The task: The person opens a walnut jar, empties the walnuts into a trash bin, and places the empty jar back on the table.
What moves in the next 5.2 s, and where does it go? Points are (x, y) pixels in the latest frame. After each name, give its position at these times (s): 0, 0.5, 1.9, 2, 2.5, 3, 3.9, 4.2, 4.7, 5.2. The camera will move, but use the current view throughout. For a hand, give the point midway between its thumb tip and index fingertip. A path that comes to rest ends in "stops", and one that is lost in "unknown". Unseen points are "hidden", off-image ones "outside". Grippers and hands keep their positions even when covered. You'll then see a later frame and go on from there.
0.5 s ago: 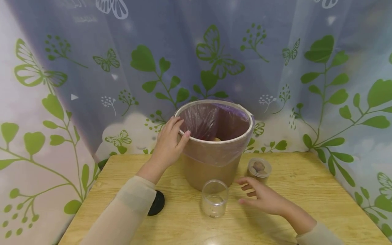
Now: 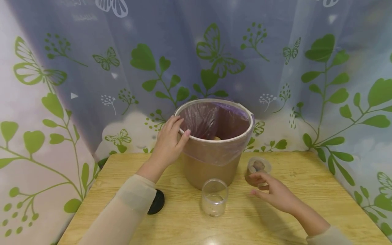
right hand: (247, 181) (256, 173) (261, 166) stops

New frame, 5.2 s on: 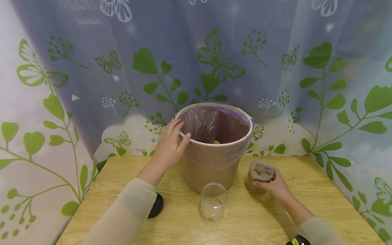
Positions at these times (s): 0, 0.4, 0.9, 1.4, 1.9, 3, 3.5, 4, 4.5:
clear plastic jar of walnuts: (260, 176) (264, 174) (267, 173) (271, 171) (274, 168) (266, 170) (256, 172) (243, 173) (236, 174)
clear plastic lid: (262, 170) (265, 169) (269, 168) (272, 165) (276, 161) (268, 163) (257, 165) (244, 167) (237, 168)
right hand: (258, 171) (263, 169) (265, 168) (268, 166) (271, 163) (262, 164) (253, 167) (241, 170) (234, 170)

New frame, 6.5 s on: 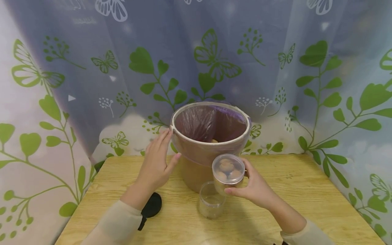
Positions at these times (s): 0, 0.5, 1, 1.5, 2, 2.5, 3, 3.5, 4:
clear plastic jar of walnuts: (228, 175) (228, 175) (225, 175) (222, 175) (220, 176) (217, 177) stops
clear plastic lid: (228, 169) (228, 169) (225, 169) (221, 170) (219, 171) (217, 173) (213, 174) (210, 174) (208, 172)
left hand: (177, 141) (186, 152) (193, 160) (202, 166) (209, 168) stops
right hand: (227, 171) (226, 171) (224, 170) (221, 171) (219, 172) (217, 173) (214, 173) (216, 174) (219, 173)

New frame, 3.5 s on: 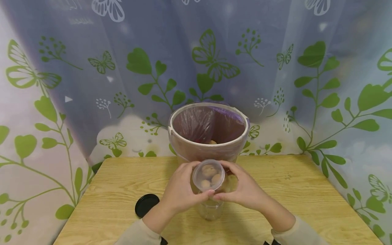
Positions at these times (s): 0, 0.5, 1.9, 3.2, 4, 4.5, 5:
right hand: (214, 176) (217, 174) (217, 177) stops

